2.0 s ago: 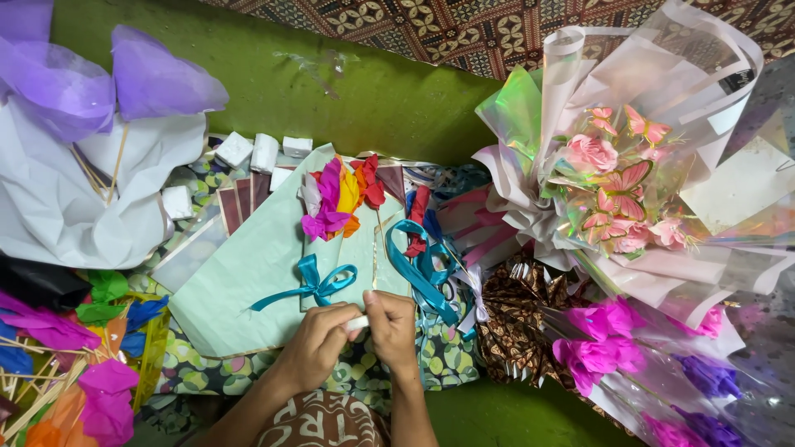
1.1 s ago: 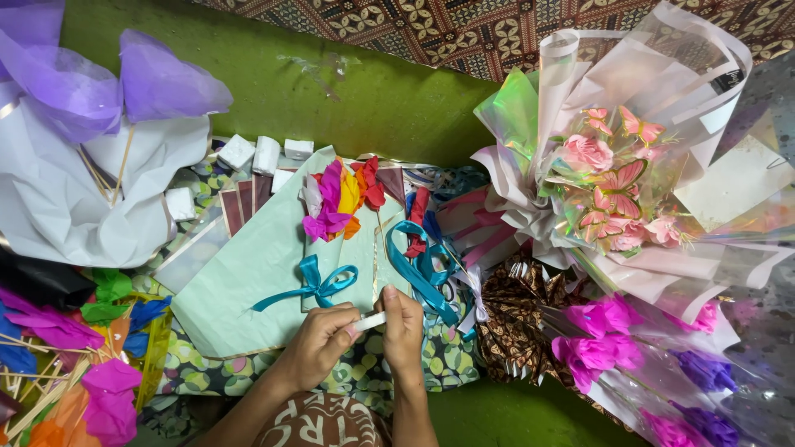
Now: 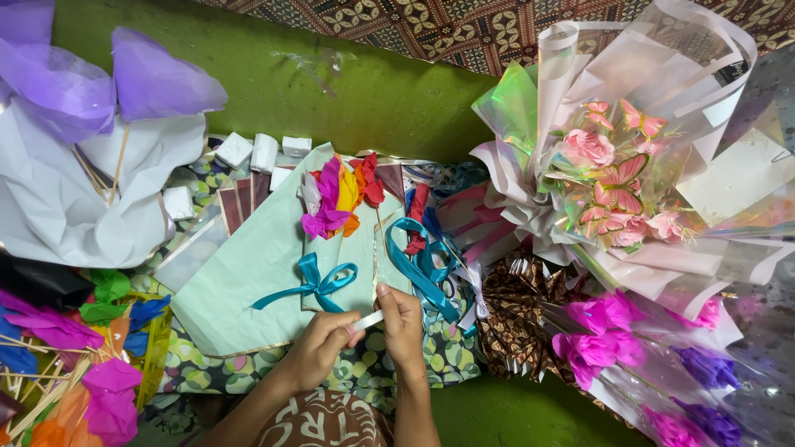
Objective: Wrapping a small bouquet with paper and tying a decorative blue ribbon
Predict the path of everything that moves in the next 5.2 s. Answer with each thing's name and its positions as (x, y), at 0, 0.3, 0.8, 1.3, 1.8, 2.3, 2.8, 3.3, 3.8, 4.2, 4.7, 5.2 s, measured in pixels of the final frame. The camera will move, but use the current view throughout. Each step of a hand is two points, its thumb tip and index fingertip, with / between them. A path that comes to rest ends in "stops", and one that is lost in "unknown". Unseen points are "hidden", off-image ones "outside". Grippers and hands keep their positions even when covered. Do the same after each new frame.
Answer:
white tape roll: (368, 320) (367, 321) (365, 320) (362, 320) (370, 320) (371, 318) (370, 319) (367, 320) (359, 327) (348, 319) (355, 319) (354, 320)
left hand: (354, 325)/(345, 348) (350, 327)/(342, 345) (353, 324)/(346, 346) (344, 330)/(349, 343) (356, 326)/(363, 349) (357, 325)/(363, 350) (354, 325)/(360, 349) (352, 323)/(360, 349) (352, 317)/(355, 346) (343, 274)/(322, 302) (358, 277)/(328, 302) (358, 276)/(327, 299)
right hand: (381, 287)/(378, 317) (379, 287)/(383, 320) (377, 288)/(382, 320) (376, 287)/(379, 319) (383, 285)/(379, 318) (382, 285)/(379, 318) (378, 287)/(382, 324) (379, 285)/(381, 322) (368, 317)/(365, 340) (358, 333)/(344, 340) (365, 332)/(356, 345) (357, 337)/(353, 348)

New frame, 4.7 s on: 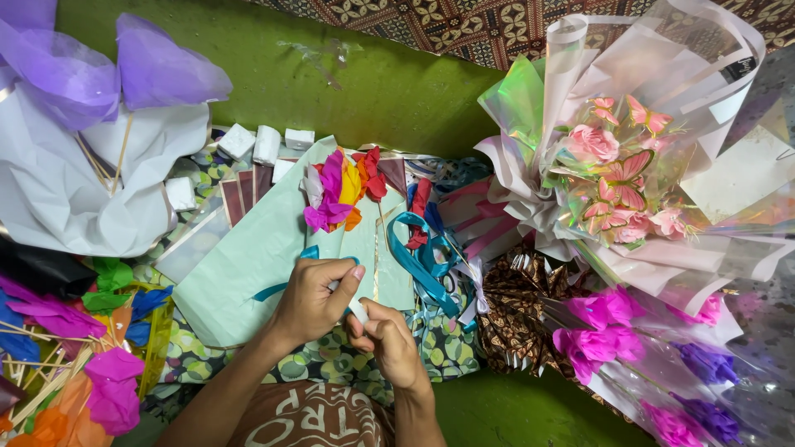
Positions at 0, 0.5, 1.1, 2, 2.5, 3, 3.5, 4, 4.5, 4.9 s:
white tape roll: (358, 310) (356, 312) (360, 312) (356, 290) (345, 299) (351, 308) (370, 306) (369, 297) (371, 280) (371, 289)
left hand: (361, 269)/(330, 293) (361, 268)/(330, 291) (361, 268)/(332, 291) (354, 316)/(354, 306) (343, 296)/(337, 291) (346, 289)/(341, 290) (369, 292)/(361, 290) (376, 294)/(369, 295) (375, 300)/(376, 298) (371, 300)/(369, 300)
right hand: (367, 324)/(358, 337) (359, 329)/(355, 340) (365, 330)/(357, 336) (345, 323)/(336, 304) (342, 321)/(330, 307) (352, 328)/(339, 316) (369, 320)/(357, 310) (367, 297)/(356, 285) (438, 293)/(438, 288) (430, 295)/(430, 287)

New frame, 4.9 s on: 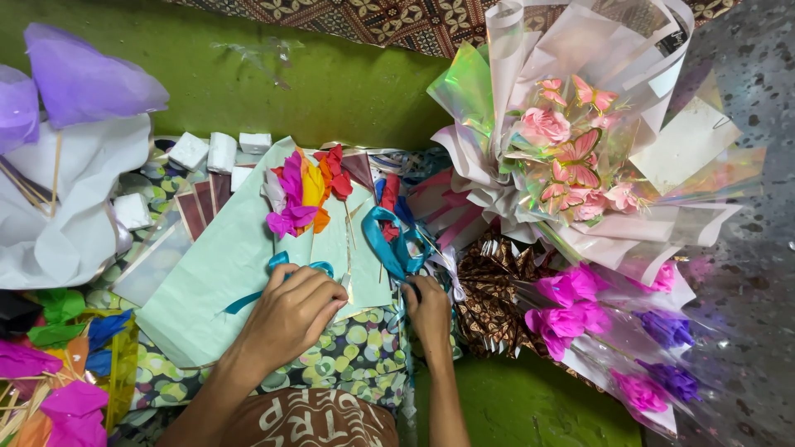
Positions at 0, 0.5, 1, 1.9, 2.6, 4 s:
white tape roll: (340, 291) (339, 286) hidden hidden hidden (315, 302)
loose blue satin ribbon: (395, 245) (427, 234) (378, 223) stops
scissors: hidden hidden hidden (429, 248) (422, 303) (363, 306)
left hand: (342, 301)/(340, 302) (341, 302)/(338, 303) (342, 303)/(339, 304) (335, 299)/(334, 299) (329, 293)/(330, 294) (320, 287)/(319, 289)
right hand: (406, 288)/(406, 280) (426, 246)/(424, 238) (410, 278)/(417, 270) (405, 281)/(417, 276) (433, 331)/(438, 324) (378, 321)/(392, 306)

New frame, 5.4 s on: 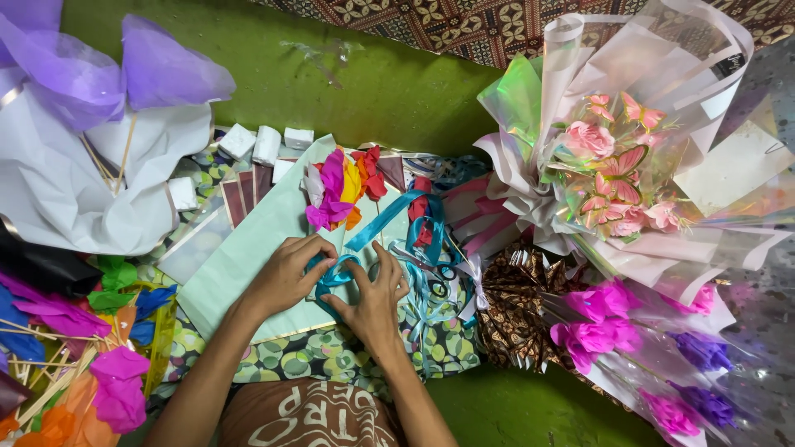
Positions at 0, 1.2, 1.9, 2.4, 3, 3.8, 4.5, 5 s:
left hand: (333, 261)/(334, 258) (338, 258)/(344, 242) (316, 277)/(318, 253) (317, 276)/(316, 251) (328, 272)/(314, 264) (327, 270)/(323, 252) (328, 275)/(338, 255) (326, 277)/(339, 258)
right hand: (326, 296)/(347, 263) (321, 296)/(332, 262) (355, 263)/(363, 243) (346, 272)/(337, 277) (328, 269)/(340, 275) (331, 277)/(335, 255) (329, 296)/(334, 258) (330, 281)/(334, 257)

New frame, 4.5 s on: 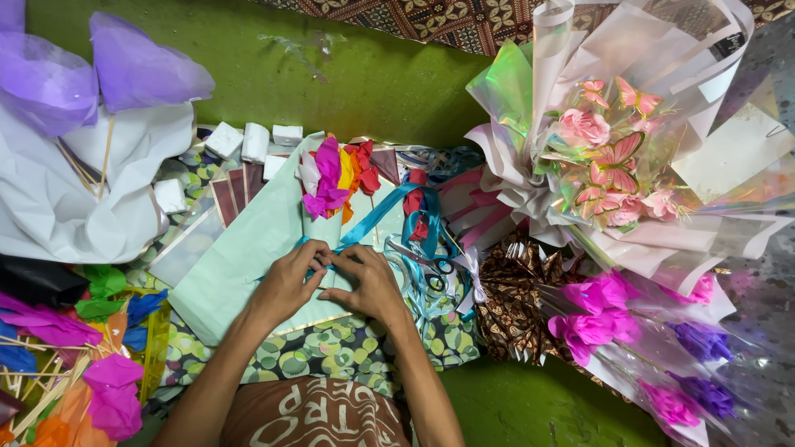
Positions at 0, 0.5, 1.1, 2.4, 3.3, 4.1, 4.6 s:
small mint-wrapped bouquet with blue bow: (324, 220) (322, 220) (324, 220) (323, 219) (326, 220) (315, 220) (231, 213)
left hand: (321, 275)/(330, 254) (319, 276)/(332, 256) (324, 263)/(330, 256) (319, 253)/(323, 242) (293, 248)/(290, 239) (328, 263)/(303, 237) (263, 282)/(223, 246)
right hand: (323, 295)/(327, 257) (323, 280)/(326, 255) (327, 279)/(332, 252) (321, 280)/(343, 265) (332, 273)/(346, 255) (322, 275)/(339, 259) (321, 309)/(352, 258)

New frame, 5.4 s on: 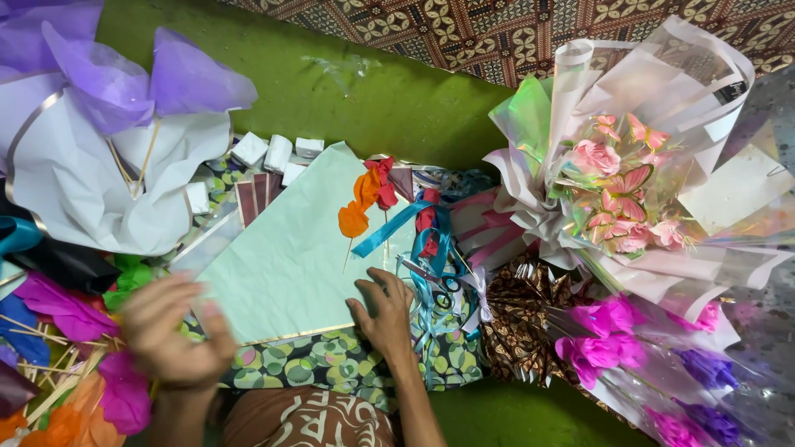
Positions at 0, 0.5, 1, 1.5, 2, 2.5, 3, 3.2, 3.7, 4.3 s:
rounded white foam block: (278, 153) (278, 153) (278, 153) (287, 159) (299, 178) (272, 164) (296, 162) stops
white foam cube: (250, 150) (250, 150) (250, 150) (250, 150) (250, 150) (250, 150) (275, 149) (294, 167) (287, 148) (275, 157)
left hand: (213, 297)/(188, 306) (314, 285)/(300, 251) (263, 180)/(265, 174) (285, 171)/(273, 156) (291, 186)/(287, 171) (252, 166)/(244, 147) (278, 163)/(261, 142) (304, 183)/(282, 166) (292, 172)/(254, 138) (206, 226)/(204, 182)
right hand: (351, 300)/(357, 285) (375, 285)/(384, 269) (387, 276)/(391, 275) stops

